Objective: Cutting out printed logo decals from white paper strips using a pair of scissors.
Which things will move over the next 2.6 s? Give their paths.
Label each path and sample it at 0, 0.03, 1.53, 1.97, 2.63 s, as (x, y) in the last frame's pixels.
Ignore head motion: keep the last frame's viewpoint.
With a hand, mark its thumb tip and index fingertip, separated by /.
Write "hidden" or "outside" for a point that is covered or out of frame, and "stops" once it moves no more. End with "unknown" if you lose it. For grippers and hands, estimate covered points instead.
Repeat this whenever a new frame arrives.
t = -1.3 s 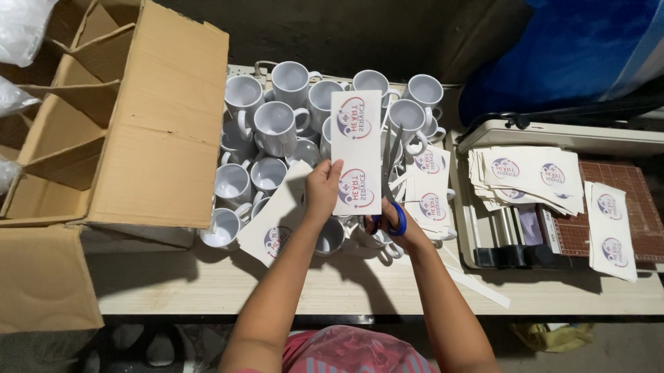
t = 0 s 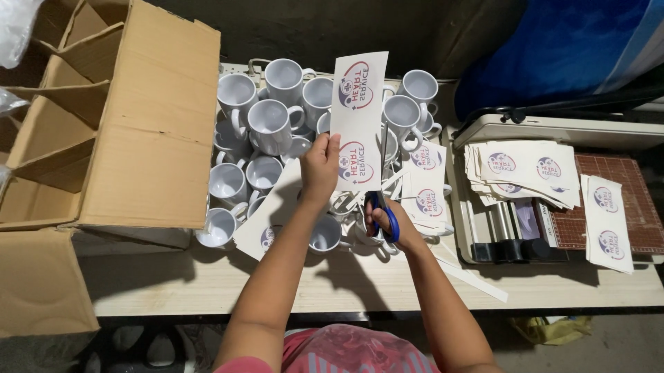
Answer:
white paper strip with two printed logos: (358, 121) (358, 121) (366, 143) (368, 152) (369, 169)
blue-handled scissors: (381, 194) (381, 194) (387, 205) (392, 198) (394, 185)
left hand: (337, 136)/(334, 151) (338, 136)/(334, 151) (346, 154)/(346, 168) (350, 161)/(345, 175) (350, 174)/(347, 187)
right hand: (376, 213)/(368, 215) (376, 212)/(369, 214) (372, 200)/(366, 199) (373, 190)/(366, 184) (374, 185)/(366, 181)

